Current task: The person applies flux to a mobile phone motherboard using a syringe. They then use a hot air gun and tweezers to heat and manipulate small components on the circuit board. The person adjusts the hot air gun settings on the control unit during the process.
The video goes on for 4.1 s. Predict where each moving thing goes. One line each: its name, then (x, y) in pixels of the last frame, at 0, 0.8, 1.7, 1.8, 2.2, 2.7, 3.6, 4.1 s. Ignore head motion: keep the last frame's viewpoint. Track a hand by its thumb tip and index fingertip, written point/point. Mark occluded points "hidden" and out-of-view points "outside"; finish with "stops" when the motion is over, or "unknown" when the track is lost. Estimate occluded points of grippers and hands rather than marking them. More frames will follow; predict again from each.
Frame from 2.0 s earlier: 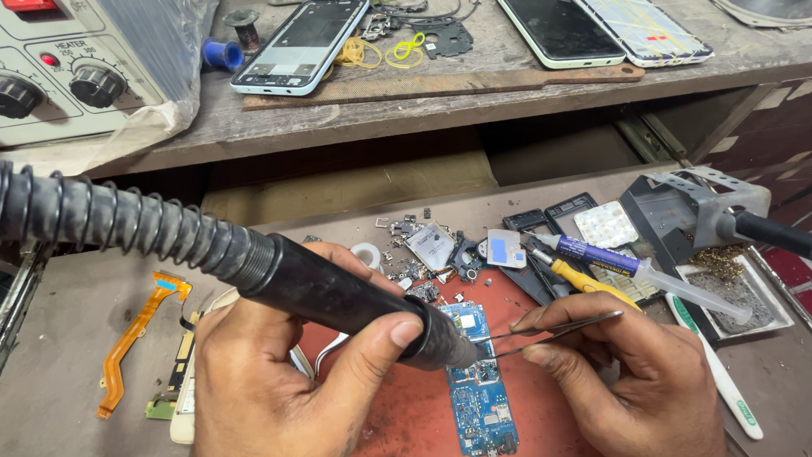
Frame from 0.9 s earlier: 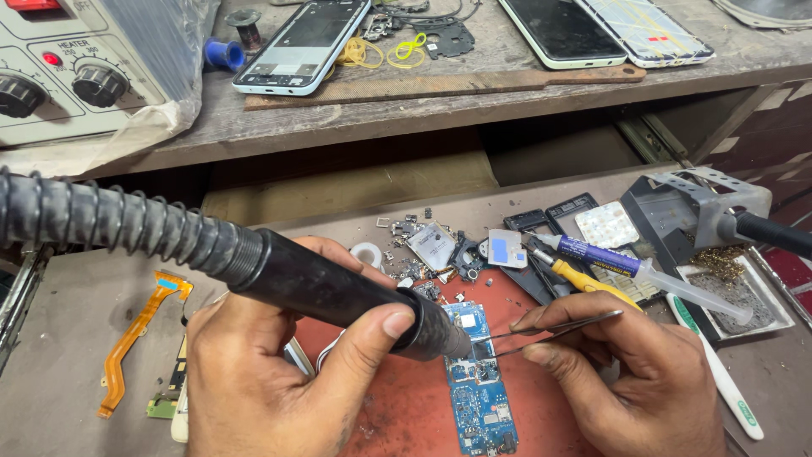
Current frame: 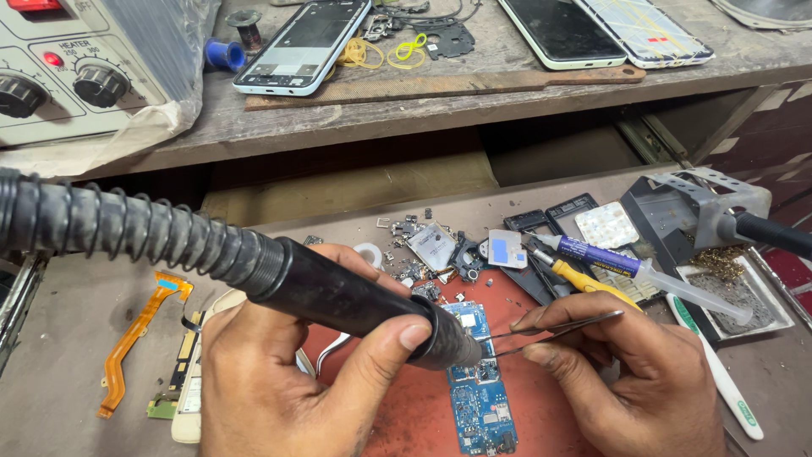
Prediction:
straight metal tweezers: (553, 331) (554, 330) (564, 324) (569, 321) (570, 321) (577, 317) (588, 314) (584, 336)
left hand: (407, 327)/(368, 278) (403, 320)/(364, 274) (405, 319)/(366, 273) (410, 323)/(372, 273) (416, 327)/(374, 277) (410, 324)/(368, 274) (413, 334)/(385, 301) (413, 331)/(377, 284)
right hand: (545, 348)/(542, 325) (542, 347)/(542, 323) (552, 339)/(554, 312) (553, 337)/(558, 309) (554, 339)/(559, 309) (564, 336)/(572, 301) (570, 329)/(580, 294) (574, 350)/(576, 318)

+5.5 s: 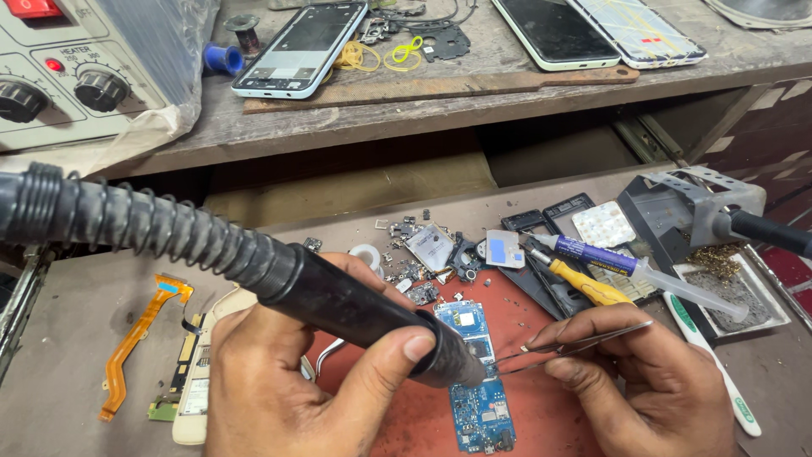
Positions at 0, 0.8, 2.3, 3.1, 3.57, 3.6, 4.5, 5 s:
straight metal tweezers: (571, 348) (567, 347) (572, 358) (570, 354) (569, 355) (569, 354) (596, 334) (596, 326)
left hand: (414, 334)/(382, 296) (410, 331)/(372, 286) (406, 328)/(371, 284) (406, 328)/(371, 285) (405, 328)/(370, 283) (406, 328)/(371, 285) (404, 328)/(366, 286) (406, 331)/(372, 289)
right hand: (564, 362)/(567, 334) (559, 362)/(558, 338) (553, 366)/(561, 350) (556, 361)/(561, 346) (555, 363)/(561, 347) (556, 362)/(561, 347) (585, 340)/(591, 322) (580, 336)/(589, 314)

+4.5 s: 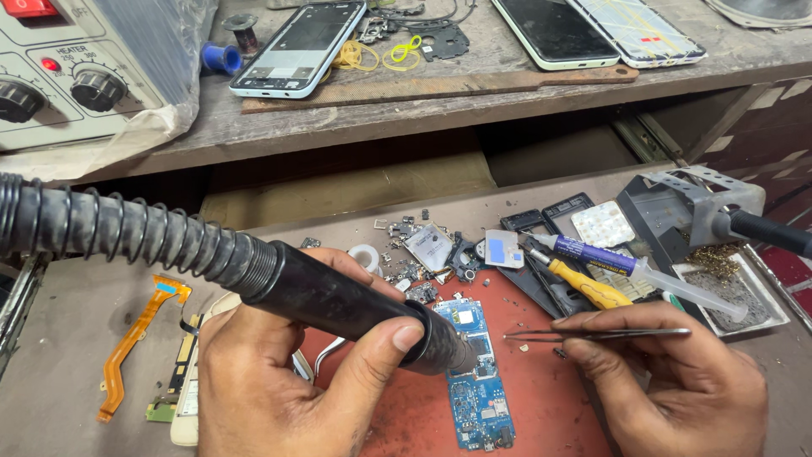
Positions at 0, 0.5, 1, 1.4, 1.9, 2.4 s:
straight metal tweezers: (596, 334) (596, 326) (586, 351) (572, 352) stops
right hand: (586, 340)/(592, 321) (580, 335)/(589, 313) (569, 358)/(578, 334) (561, 358)/(564, 340) stops

